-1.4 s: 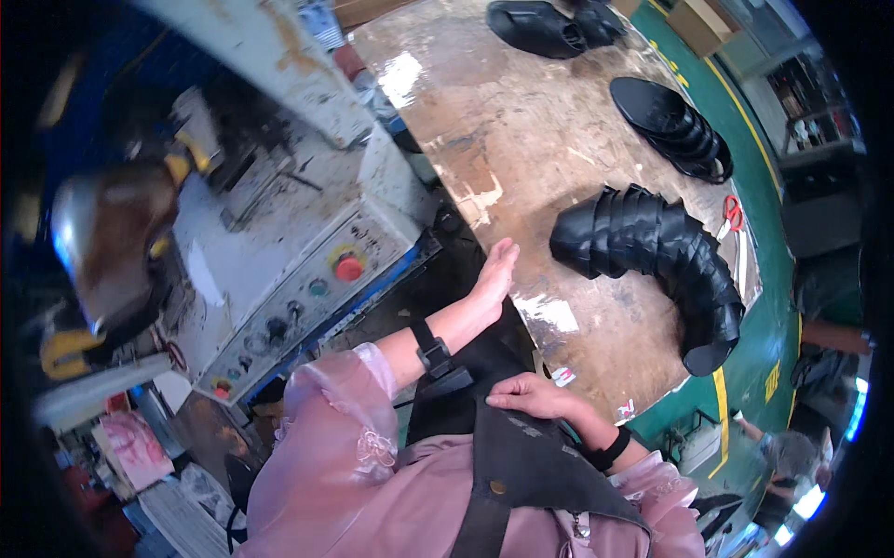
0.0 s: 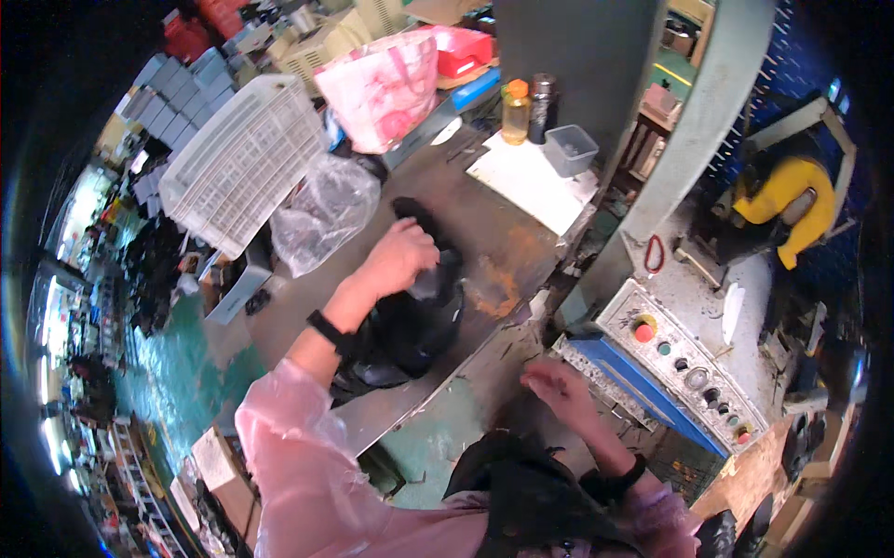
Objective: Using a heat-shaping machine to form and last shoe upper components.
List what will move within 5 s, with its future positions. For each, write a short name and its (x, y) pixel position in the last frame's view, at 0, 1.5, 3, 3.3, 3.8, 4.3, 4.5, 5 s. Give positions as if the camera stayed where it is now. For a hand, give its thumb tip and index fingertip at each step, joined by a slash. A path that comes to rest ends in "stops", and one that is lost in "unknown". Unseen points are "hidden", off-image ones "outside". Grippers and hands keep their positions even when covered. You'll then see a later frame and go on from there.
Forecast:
black leather shoe upper: (426, 254) (793, 421) (804, 402) (798, 397) (792, 391) (832, 343) (798, 383) (816, 399)
left hand: (417, 270)/(428, 266) (763, 454)/(772, 449) unknown
right hand: (531, 390)/(530, 373) (763, 477)/(771, 473) (837, 377)/(832, 363) (790, 420)/(787, 398) (777, 397)/(770, 377) (781, 373)/(777, 365) (788, 370)/(785, 363) (785, 387)/(786, 386)

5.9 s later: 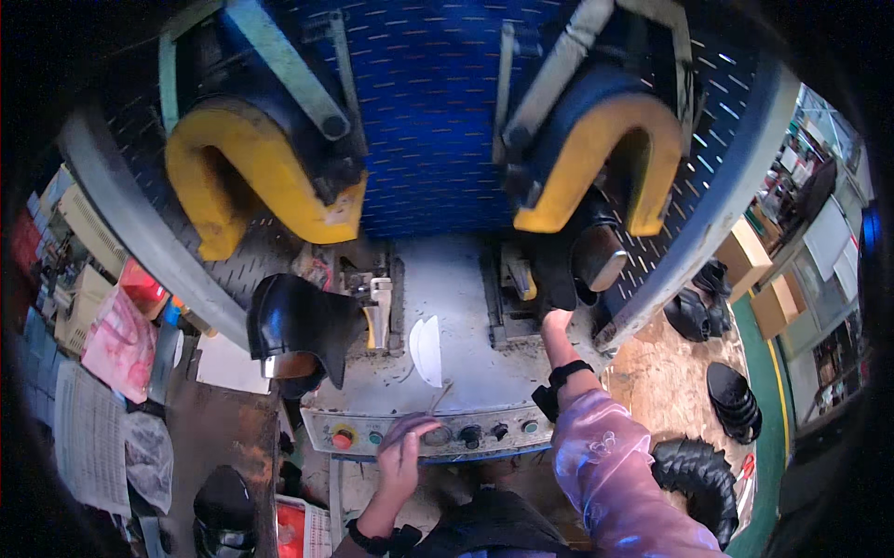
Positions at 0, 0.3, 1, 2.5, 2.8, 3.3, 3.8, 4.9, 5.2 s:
black leather shoe upper: (304, 322) (304, 322) (466, 524) (684, 456) (676, 463) stops
black leather shoe upper: (223, 499) (223, 499) (223, 499) (223, 499) (223, 499) (223, 499) (218, 491) (284, 484) (328, 444)
left hand: (413, 431)/(434, 425) (290, 390)/(285, 376) (423, 497)/(441, 486) (665, 450)/(663, 452) (612, 475)/(611, 472) (281, 526)/(270, 514) (257, 528)/(231, 513) (331, 506)/(328, 483) (372, 490)/(367, 470)
right hand: (548, 283)/(555, 270) (568, 279)/(569, 268) (488, 514)/(473, 501) (664, 486)/(670, 482) (669, 496)/(673, 484) (465, 499)/(458, 493) (254, 510)/(256, 508) (363, 513)/(365, 487) (388, 499)/(403, 480)

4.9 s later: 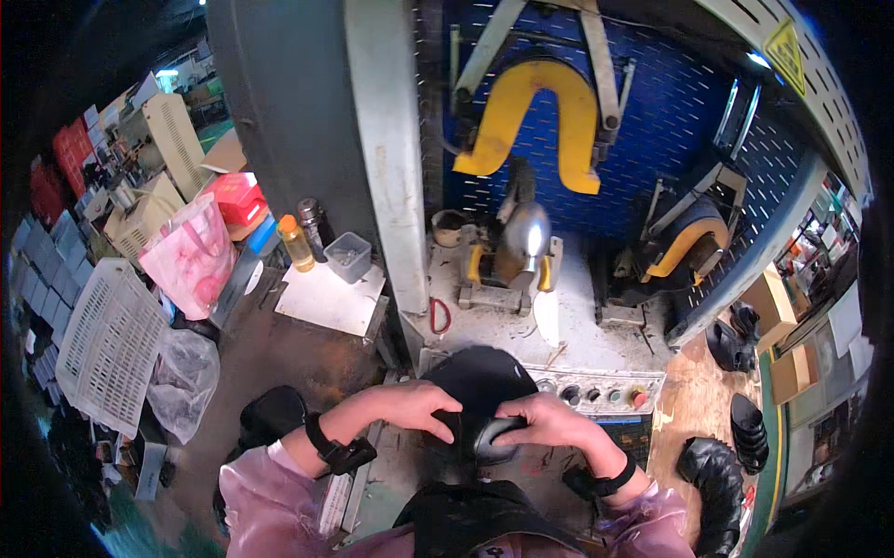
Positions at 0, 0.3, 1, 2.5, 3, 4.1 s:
black leather shoe upper: (478, 391) (499, 361) (499, 333) (507, 298) (497, 301) (541, 276)
left hand: (458, 441)/(452, 420) (493, 428)/(487, 411) (479, 392)/(484, 368) (492, 228)/(550, 200) (497, 243)/(550, 216) (450, 368)/(464, 359)
right hand: (495, 445)/(495, 421) (510, 436)/(518, 421) (536, 391)/(533, 377) (546, 212)/(539, 226) (519, 313)/(504, 307) (527, 296)/(519, 284)

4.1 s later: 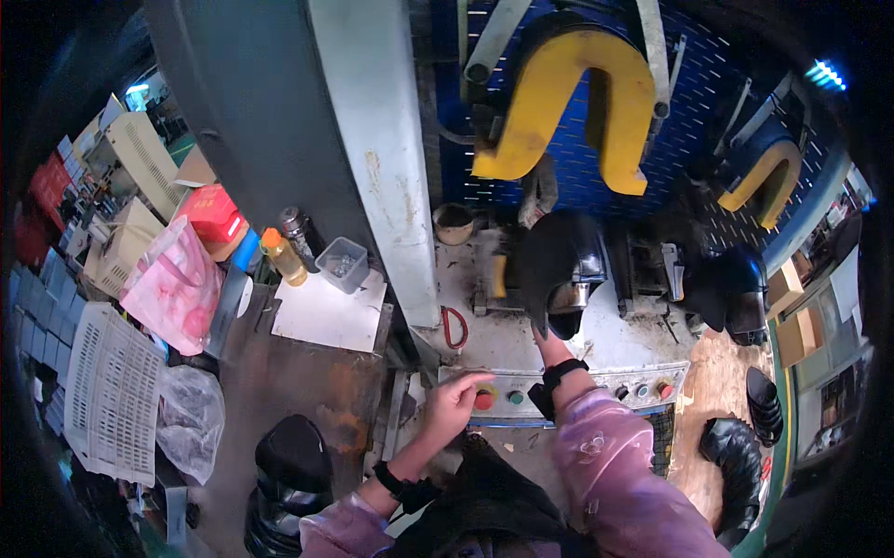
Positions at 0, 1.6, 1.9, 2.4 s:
black leather shoe upper: (728, 290) (743, 325) (725, 416) (726, 425)
left hand: (474, 390)/(489, 379) (708, 334)/(722, 316) (694, 406)/(718, 387) (698, 417)/(700, 421)
right hand: (543, 291)/(532, 278) (718, 384)/(709, 375) (738, 424)/(722, 401) (705, 447)/(712, 446)

